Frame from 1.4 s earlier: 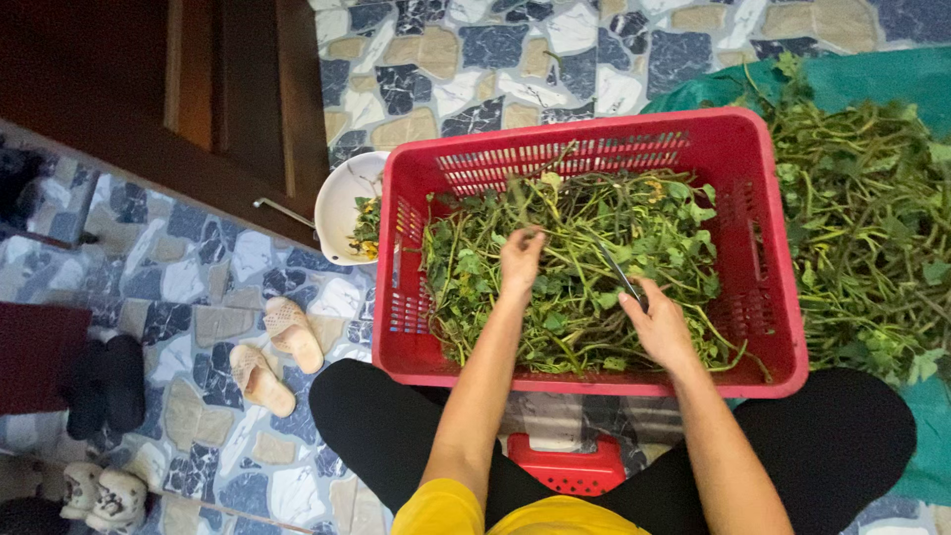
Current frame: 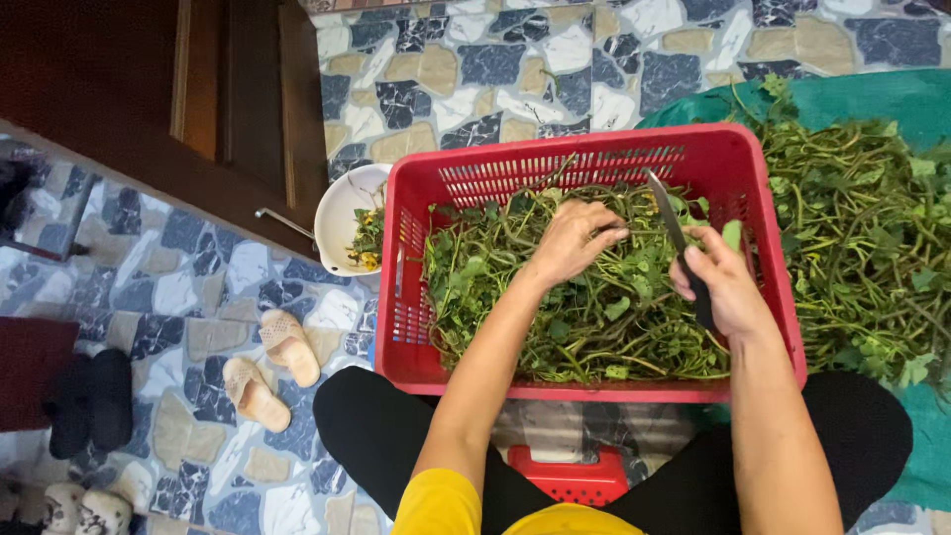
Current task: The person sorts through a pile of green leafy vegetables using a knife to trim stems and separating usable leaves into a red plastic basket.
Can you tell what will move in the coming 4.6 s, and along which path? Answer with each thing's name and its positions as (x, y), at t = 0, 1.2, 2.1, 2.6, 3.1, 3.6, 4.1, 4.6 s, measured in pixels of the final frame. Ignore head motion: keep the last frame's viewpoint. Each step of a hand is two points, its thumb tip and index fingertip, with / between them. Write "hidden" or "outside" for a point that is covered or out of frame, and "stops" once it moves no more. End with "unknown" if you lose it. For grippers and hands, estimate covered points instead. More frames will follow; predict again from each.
black-handled knife: (679, 245) (734, 185) (644, 234) (657, 222) (735, 183) (766, 221) (735, 186) (679, 220)
leafy vine stem: (654, 227) (686, 215) hidden hidden hidden hidden hidden hidden
thick green vine stem: hidden hidden hidden (639, 235) (706, 222) (735, 173) (704, 197) (771, 219)
left hand: (624, 233)/(619, 224) (626, 256)/(631, 258) (638, 243)/(645, 223) (627, 237)/(626, 226) (681, 248)/(681, 241) (706, 204)/(709, 194) (628, 228)/(625, 219) (635, 241)/(641, 238)
right hand: (687, 247)/(674, 233) (736, 213)/(763, 195) (662, 254)/(677, 221) (682, 247)/(689, 210) (737, 218)/(767, 200) (775, 222)/(778, 187) (742, 223)/(745, 202) (690, 242)/(703, 218)

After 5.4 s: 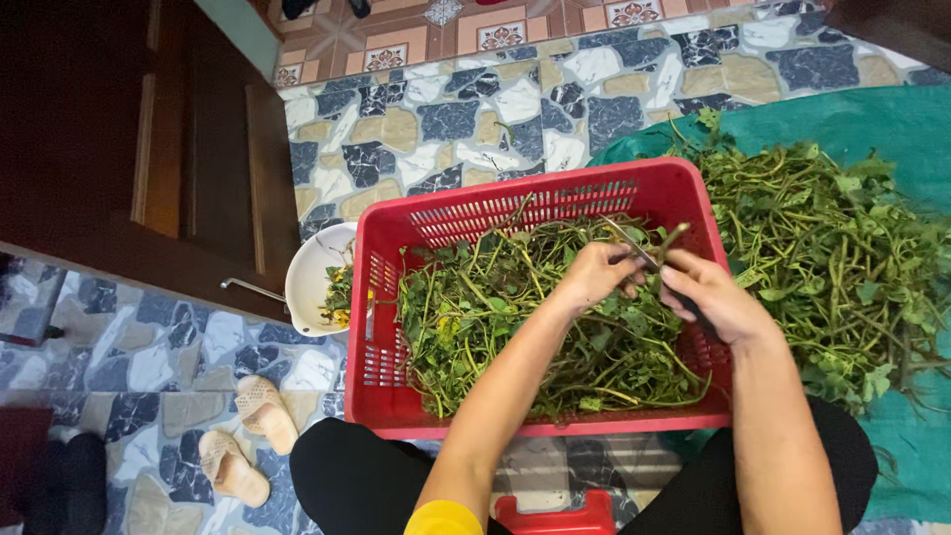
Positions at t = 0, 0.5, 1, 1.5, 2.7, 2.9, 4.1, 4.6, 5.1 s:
black-handled knife: (654, 265) (712, 234) (630, 262) (613, 240) (651, 248) (674, 286) (615, 311) (620, 294) (601, 303)
curved green vine stem: hidden (666, 217) (669, 227) (652, 268) hidden hidden hidden hidden hidden
vine shoot with leafy tip: hidden hidden hidden hidden hidden hidden (624, 274) (647, 264) (591, 224)
left hand: (638, 261)/(644, 261) (603, 266)/(605, 256) (611, 274)/(622, 271) (608, 280)/(614, 280) (562, 267)/(563, 249) (552, 264)/(557, 248) (550, 276)/(565, 268) (565, 292)/(582, 285) (565, 285)/(579, 280)
right hand: (660, 269)/(644, 264) (736, 235)/(678, 242) (654, 286)/(670, 226) (628, 263)/(643, 250) (663, 294)/(661, 264) (680, 302)/(676, 271) (616, 320)/(610, 289) (624, 307)/(637, 274) (621, 327)/(643, 280)

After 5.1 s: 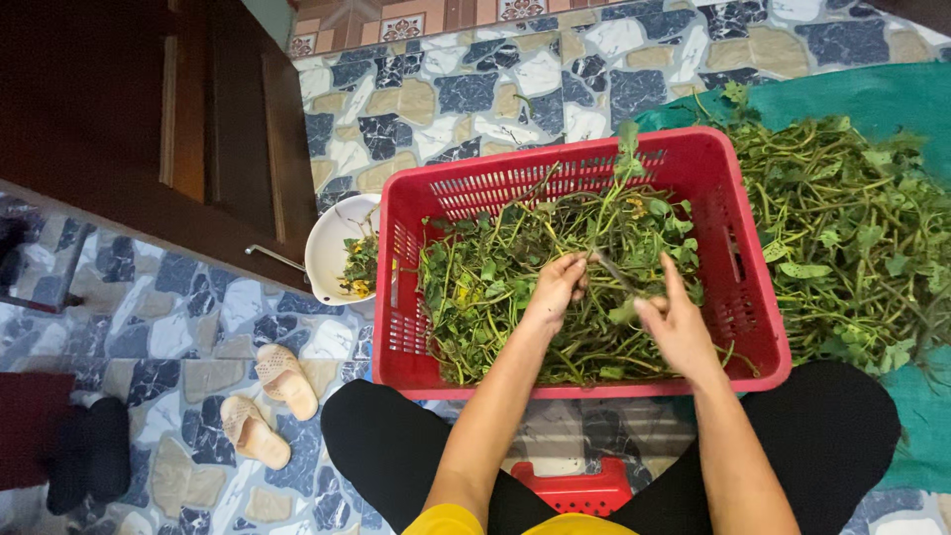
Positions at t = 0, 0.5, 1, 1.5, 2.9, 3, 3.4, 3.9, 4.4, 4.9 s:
black-handled knife: (621, 276) (655, 234) (804, 128) (658, 184) (690, 200) (699, 194) (729, 167) (682, 199) (609, 234) (774, 160)
vine shoot with leafy tip: (612, 201) (779, 260) hidden hidden hidden hidden hidden hidden hidden hidden
long green vine stem: hidden hidden hidden hidden (708, 173) (702, 177) (692, 162) (673, 188) (678, 213) hidden
left hand: (584, 261)/(598, 256) (596, 264)/(595, 260) (622, 216)/(631, 214) (613, 244)/(618, 228) (676, 200)/(679, 192) (666, 225)/(669, 213) (598, 205)/(612, 198) (598, 206)/(618, 219) (603, 237)/(613, 240) (607, 264)/(604, 255)
right hand: (640, 299)/(664, 254) (675, 261)/(681, 238) (809, 155)/(868, 117) (679, 203)/(692, 183) (702, 197)/(687, 184) (703, 191)/(685, 190) (756, 169)/(725, 183) (697, 193)/(681, 208) (633, 250)/(637, 212) (780, 174)/(785, 154)

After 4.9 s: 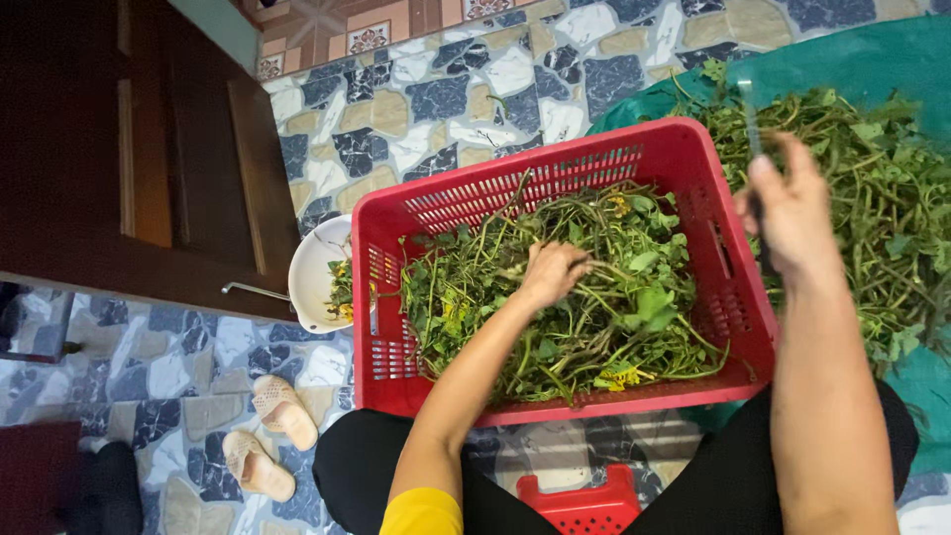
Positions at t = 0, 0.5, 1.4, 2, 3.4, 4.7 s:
black-handled knife: (755, 146) (706, 151) (756, 124) (724, 200) (736, 148) (770, 168)
long arched vine stem: (594, 267) (604, 166) (635, 228) (684, 183) hidden hidden
leafy vine stem: hidden hidden hidden hidden (609, 165) (665, 199)
left hand: (594, 264)/(591, 254) (550, 214)/(564, 214) (608, 246)/(628, 252) (590, 248)/(592, 238) (561, 207)/(567, 182) (595, 241)/(604, 243)
right hand: (761, 160)/(766, 137) (709, 188)/(715, 153) (754, 158)/(794, 135) (726, 173)/(710, 182) (720, 197)/(735, 167) (760, 156)/(746, 179)

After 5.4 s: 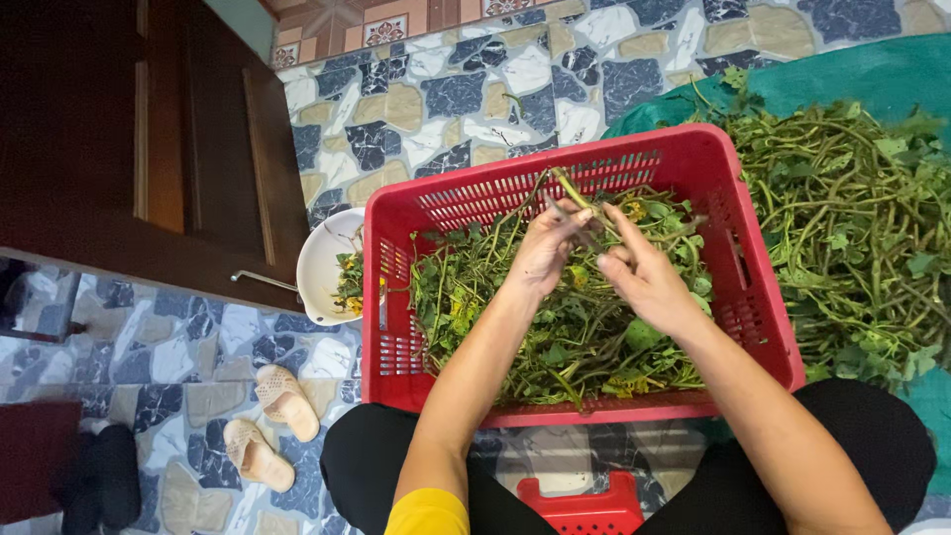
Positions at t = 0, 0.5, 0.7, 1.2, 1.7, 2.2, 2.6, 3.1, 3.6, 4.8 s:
black-handled knife: (599, 245) (603, 207) (696, 169) (632, 203) (619, 210) (672, 215) (601, 233) (671, 183) (620, 226) (715, 167)
thick bent bare stem: (582, 202) (580, 211) (588, 201) (586, 197) (597, 207) (603, 217) (628, 234) (701, 206) (609, 235) hidden
left hand: (586, 216)/(585, 212) (591, 223)/(593, 219) (543, 200)/(550, 204) (525, 198)/(534, 197) (540, 203)/(545, 203) (549, 207)/(554, 206) (558, 206)/(554, 201) (617, 245)/(626, 240) (616, 240)/(623, 228) (614, 252)/(621, 262)
right hand: (601, 264)/(607, 206) (626, 237)/(625, 211) (699, 189)/(680, 202) (649, 232)/(662, 171) (638, 239)/(633, 195) (665, 236)/(658, 186) (620, 256)/(620, 228) (682, 213)/(688, 195) (659, 250)/(660, 188) (727, 190)/(736, 174)

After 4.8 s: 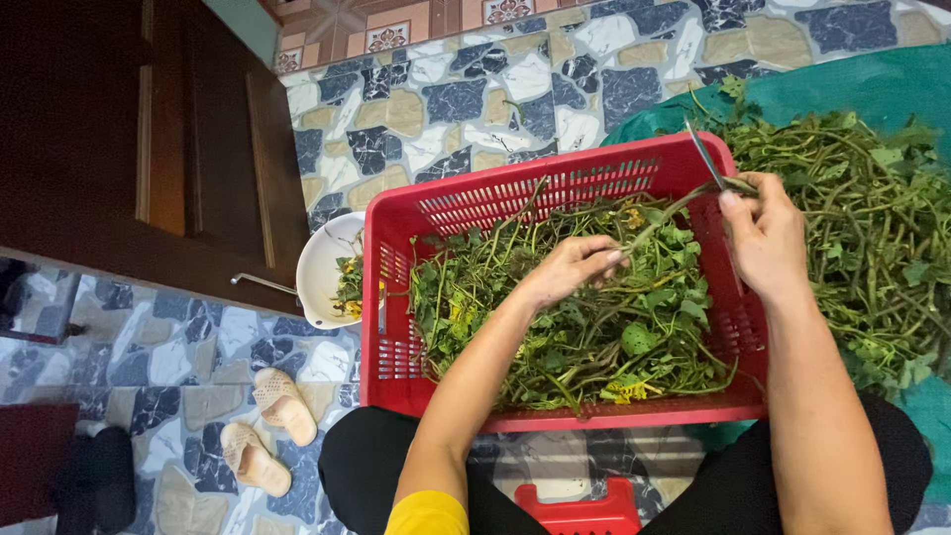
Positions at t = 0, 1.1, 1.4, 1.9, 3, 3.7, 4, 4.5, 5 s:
black-handled knife: (716, 175) (608, 254) (702, 209) (623, 225) (796, 149) (614, 230) (774, 138) (644, 232) (654, 209)
long green vine stem: (669, 213) (671, 229) (664, 190) (699, 226) (589, 213) (608, 205) (608, 218) (637, 197) (628, 163)
left hand: (615, 258)/(622, 268) (615, 250)/(627, 240) (566, 211)/(561, 211) (621, 240)/(616, 226) (611, 229)/(621, 221) (618, 242)/(622, 232) (598, 238)/(597, 237) (622, 240)/(622, 234) (610, 246)/(623, 246)
right hand: (727, 198)/(736, 183) (633, 271)/(645, 230) (711, 213)/(701, 208) (659, 248)/(647, 232) (792, 189)/(870, 158) (641, 248)/(621, 225) (770, 174)/(775, 140) (649, 236)/(626, 219) (677, 231)/(668, 222)

